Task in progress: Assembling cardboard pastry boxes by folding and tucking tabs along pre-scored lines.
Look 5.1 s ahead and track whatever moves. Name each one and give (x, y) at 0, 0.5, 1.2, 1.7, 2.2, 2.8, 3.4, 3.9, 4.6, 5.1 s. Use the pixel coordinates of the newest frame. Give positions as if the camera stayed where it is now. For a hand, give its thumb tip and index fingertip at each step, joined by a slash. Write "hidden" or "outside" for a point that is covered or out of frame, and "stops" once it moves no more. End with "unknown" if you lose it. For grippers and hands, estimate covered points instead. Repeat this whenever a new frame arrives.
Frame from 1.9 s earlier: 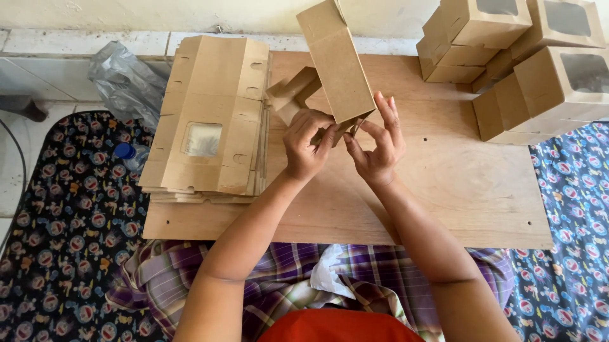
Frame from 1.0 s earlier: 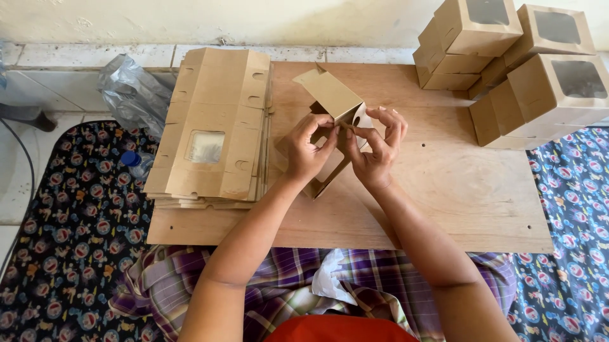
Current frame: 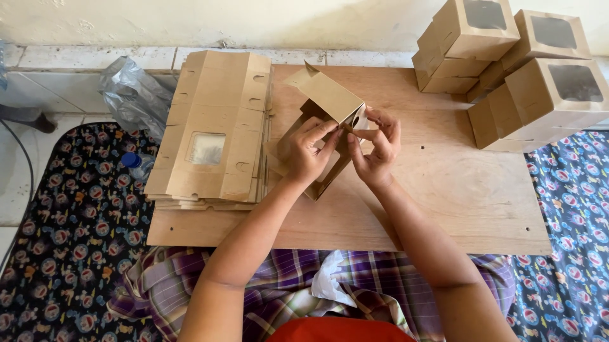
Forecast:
brown cardboard pastry box with window: (326, 106) (327, 109) (325, 114) (350, 97) (335, 101) (327, 103) (316, 103) (296, 111) (306, 103) (320, 108)
left hand: (342, 129)/(343, 128) (342, 133)/(346, 130) (347, 137)/(354, 136) (361, 148)/(361, 151) (349, 153)/(344, 154) (326, 124)/(323, 86) (345, 128)/(337, 101) (340, 132)/(353, 113) (347, 143)/(360, 131) (351, 151)/(368, 141)
right hand: (348, 132)/(354, 131) (344, 131)/(348, 129) (369, 136)/(369, 127) (347, 165)/(404, 118) (351, 123)/(366, 89) (341, 132)/(337, 111) (338, 126)/(349, 113) (361, 134)/(372, 121) (364, 121)/(366, 97) (371, 114)/(373, 111)

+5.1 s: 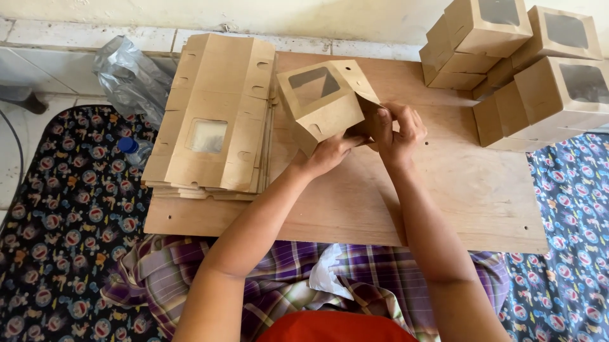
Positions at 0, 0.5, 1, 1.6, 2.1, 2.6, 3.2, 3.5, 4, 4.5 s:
brown cardboard pastry box with window: (325, 99) (322, 103) (308, 96) (310, 89) (311, 88) (315, 89) (315, 88) (317, 88) (316, 89) (321, 82)
left hand: (354, 144)/(372, 135) (347, 136)/(348, 121) (343, 114)/(339, 120) (335, 114)/(334, 111) (334, 121)/(333, 118) (331, 117)/(332, 116) (332, 117)/(332, 117) (332, 118)/(332, 117) (338, 124)/(337, 124) (341, 129)/(336, 113)
right hand: (379, 107)/(381, 104) (380, 111)/(392, 88) (355, 117)/(363, 120) (349, 117)/(355, 119) (347, 124)/(351, 122) stops

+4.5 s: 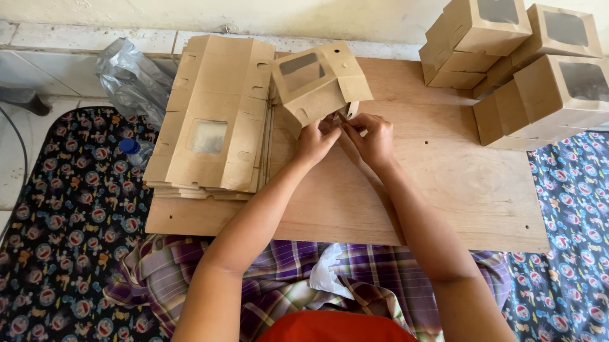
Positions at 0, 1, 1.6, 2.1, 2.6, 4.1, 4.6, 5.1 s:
brown cardboard pastry box with window: (320, 84) (313, 80) (308, 86) (308, 86) (308, 87) (312, 92) (305, 85) (304, 95)
left hand: (340, 130)/(335, 113) (344, 120)/(338, 108) (335, 122)/(336, 114) (336, 124)/(338, 113) (337, 124)/(339, 113) (353, 134)/(345, 115) (347, 124)/(334, 106) (320, 108)/(315, 98)
right hand: (343, 124)/(349, 126) (341, 128)/(343, 125) (343, 124)/(345, 122) (342, 125)/(346, 125) (341, 124)/(345, 125) (343, 122)/(359, 87) (345, 123)/(344, 92) (355, 123)/(352, 90)

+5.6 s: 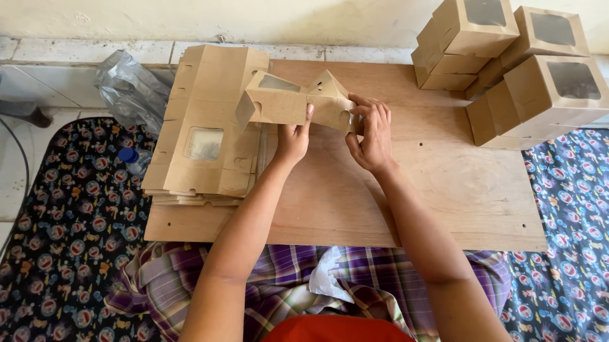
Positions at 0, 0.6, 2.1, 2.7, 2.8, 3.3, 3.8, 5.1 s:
brown cardboard pastry box with window: (297, 101) (304, 109) (310, 124) (307, 128) (304, 127) (296, 109) (309, 90) (298, 107)
left hand: (311, 112)/(308, 101) (322, 115)/(317, 102) (340, 136)/(339, 115) (341, 134)/(340, 115) (338, 134)/(337, 116) (330, 132)/(331, 121) (332, 133)/(334, 129) (339, 120)/(330, 109)
right hand: (354, 131)/(351, 112) (360, 125)/(362, 110) (356, 114)/(365, 104) (341, 121)/(358, 94) (339, 122)/(356, 101) (331, 128)/(358, 111) (319, 139)/(324, 133) (342, 115)/(349, 115)

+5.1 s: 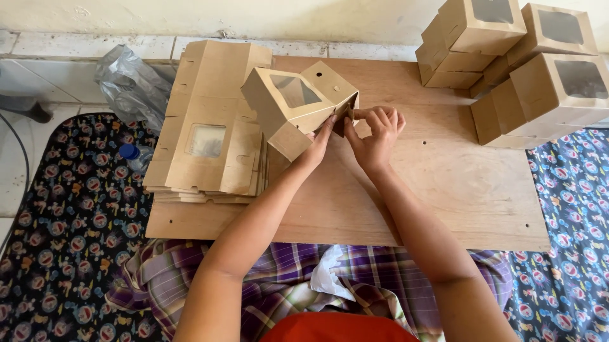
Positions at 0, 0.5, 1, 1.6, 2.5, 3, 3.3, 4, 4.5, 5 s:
brown cardboard pastry box with window: (300, 106) (297, 103) (301, 106) (302, 106) (299, 102) (301, 102) (303, 121) (296, 108) (330, 110) (339, 88)
left hand: (341, 120)/(332, 109) (336, 120)/(324, 108) (340, 127)/(325, 108) (343, 127)/(331, 110) (341, 125)/(332, 111) (341, 125)/(332, 113) (344, 127)/(334, 116) (334, 122)/(328, 116) (360, 144)/(347, 115) (312, 117)/(324, 125)
right hand: (344, 115)/(351, 115) (345, 115)/(349, 121) (344, 116)/(352, 125) (347, 118)/(354, 129) (339, 124)/(346, 129) (339, 124)/(343, 131) (343, 123)/(346, 128) (334, 124)/(339, 114) (354, 120)/(376, 94) (363, 121)/(385, 79)

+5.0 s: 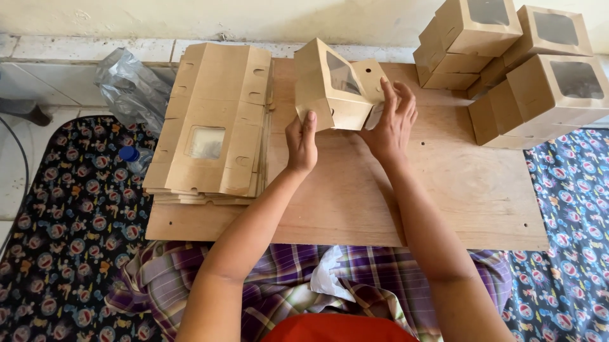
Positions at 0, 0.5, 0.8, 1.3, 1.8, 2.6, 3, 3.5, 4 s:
brown cardboard pastry box with window: (338, 87) (346, 87) (344, 81) (337, 76) (324, 81) (327, 81) (328, 82) (328, 85) (321, 92)
left hand: (311, 116)/(322, 124) (322, 119)/(327, 129) (317, 113)/(327, 114) (319, 109)/(326, 104) (337, 115)/(333, 121) (336, 117)/(333, 121) (340, 122)/(334, 123) (334, 119)/(340, 121) (338, 124)/(341, 126)
right hand: (362, 121)/(383, 78) (347, 121)/(354, 99) (372, 117)/(358, 97) (359, 118)/(357, 93) (348, 117)/(351, 106) (350, 117)/(348, 115) (352, 117)/(351, 115) (350, 120)/(349, 118) (350, 120)/(352, 123)

